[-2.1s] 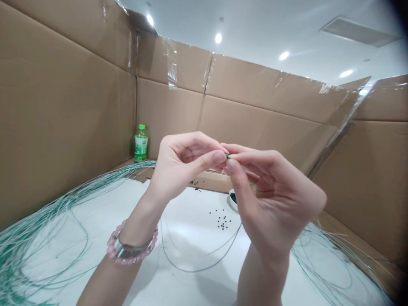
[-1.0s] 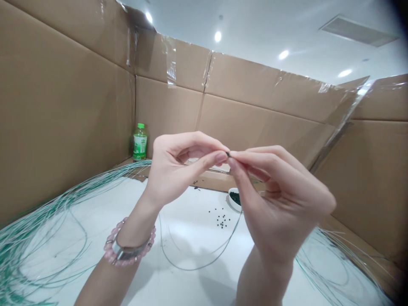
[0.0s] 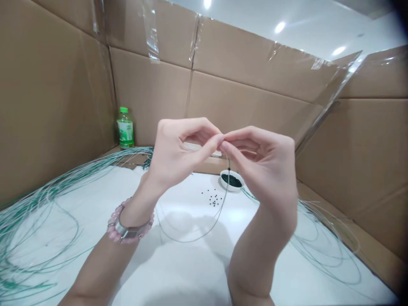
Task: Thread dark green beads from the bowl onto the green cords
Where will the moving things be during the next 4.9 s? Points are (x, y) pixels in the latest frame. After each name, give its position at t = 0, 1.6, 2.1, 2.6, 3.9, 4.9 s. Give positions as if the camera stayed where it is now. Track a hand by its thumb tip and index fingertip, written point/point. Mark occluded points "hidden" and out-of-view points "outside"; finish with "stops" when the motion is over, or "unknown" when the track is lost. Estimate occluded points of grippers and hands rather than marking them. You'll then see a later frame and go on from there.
thin green cord: (182, 241) hidden hidden (210, 262) (175, 293) (170, 295)
left hand: (223, 138)/(226, 145) (203, 191)/(204, 195) (204, 191)/(206, 195) unknown

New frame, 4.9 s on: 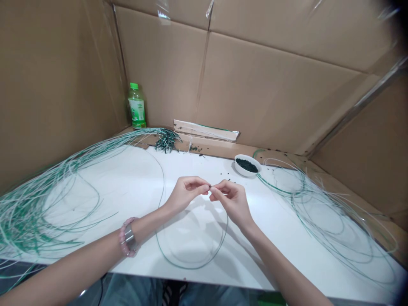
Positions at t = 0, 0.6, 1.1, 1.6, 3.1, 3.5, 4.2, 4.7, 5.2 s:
thin green cord: (184, 268) (183, 267) (183, 265) (180, 270) (181, 270) (179, 272) (184, 261) (203, 244) (204, 248)
dark green bead: (210, 186) (209, 186) (209, 184) (209, 185) (209, 187) (221, 212) (229, 199) hidden hidden
right hand: (210, 188)/(212, 194) (211, 187)/(210, 189) (214, 188)/(212, 190) (217, 190)/(213, 194) (211, 190)/(208, 190) (211, 192)/(209, 194) (219, 182)/(220, 183) (236, 171)/(234, 173) (229, 177)/(229, 180)

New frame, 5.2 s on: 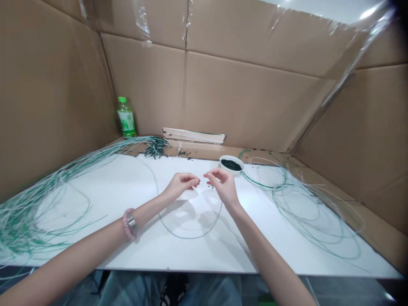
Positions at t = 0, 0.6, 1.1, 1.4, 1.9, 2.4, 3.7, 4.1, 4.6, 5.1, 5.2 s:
thin green cord: (184, 238) (170, 252) (168, 254) (167, 255) (166, 255) (165, 256) (163, 259) stops
dark green bead: hidden (192, 185) (191, 186) (192, 184) (190, 183) (191, 184) (190, 185) (198, 203) (199, 199) stops
left hand: (201, 181)/(200, 183) (191, 184)/(192, 187) (192, 186)/(192, 189) (193, 185)/(194, 187) (191, 184)/(192, 185) (192, 185)/(192, 186) (191, 185)/(191, 188) (189, 187)/(189, 190) (187, 181)/(186, 184) (189, 181)/(190, 185) (190, 182)/(190, 186)
right hand: (206, 174)/(207, 177) (193, 189)/(194, 191) (193, 189)/(194, 193) (193, 187)/(192, 190) stops

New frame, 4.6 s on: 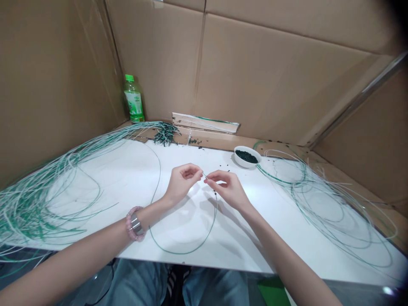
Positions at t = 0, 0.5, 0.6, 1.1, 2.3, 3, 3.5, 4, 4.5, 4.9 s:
thin green cord: (177, 253) (179, 253) (179, 253) (180, 253) (193, 249) (191, 249) stops
left hand: (203, 172)/(202, 175) (206, 172)/(206, 177) (207, 173)/(206, 178) (209, 174)/(207, 180) (213, 174)/(212, 174) (213, 177)/(214, 176) (215, 178)/(216, 178) (215, 177)/(214, 178) stops
right hand: (208, 183)/(206, 183) (209, 179)/(209, 182) (209, 180)/(208, 183) (210, 179)/(210, 182) (218, 176)/(219, 179) stops

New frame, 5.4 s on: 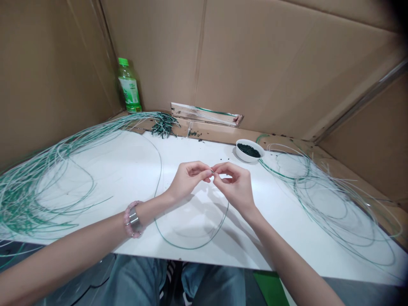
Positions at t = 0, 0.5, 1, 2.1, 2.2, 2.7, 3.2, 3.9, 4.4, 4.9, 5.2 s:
thin green cord: (184, 248) (183, 245) (182, 243) (201, 225) (200, 227) (194, 240) (193, 240) stops
dark green bead: (212, 172) (210, 170) (223, 189) hidden hidden hidden hidden hidden hidden hidden hidden
right hand: (213, 174)/(214, 177) (212, 170)/(211, 172) (215, 179)/(214, 179) (239, 153)/(236, 157) (236, 155)/(234, 159) (221, 168)/(221, 171) (219, 170)/(218, 172) (217, 170)/(216, 173) (216, 169)/(218, 173) (218, 168)/(218, 171) (223, 166)/(222, 169)

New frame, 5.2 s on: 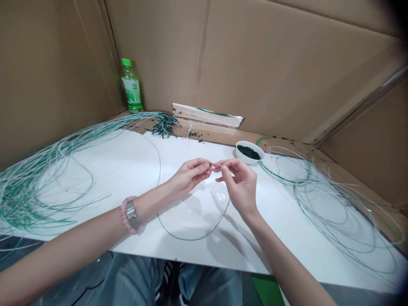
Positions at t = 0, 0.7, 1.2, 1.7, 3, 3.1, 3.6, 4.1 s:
right hand: (221, 167)/(220, 170) (216, 171)/(216, 172) (217, 172)/(215, 172) (216, 170)/(214, 171) (219, 172)/(215, 176) stops

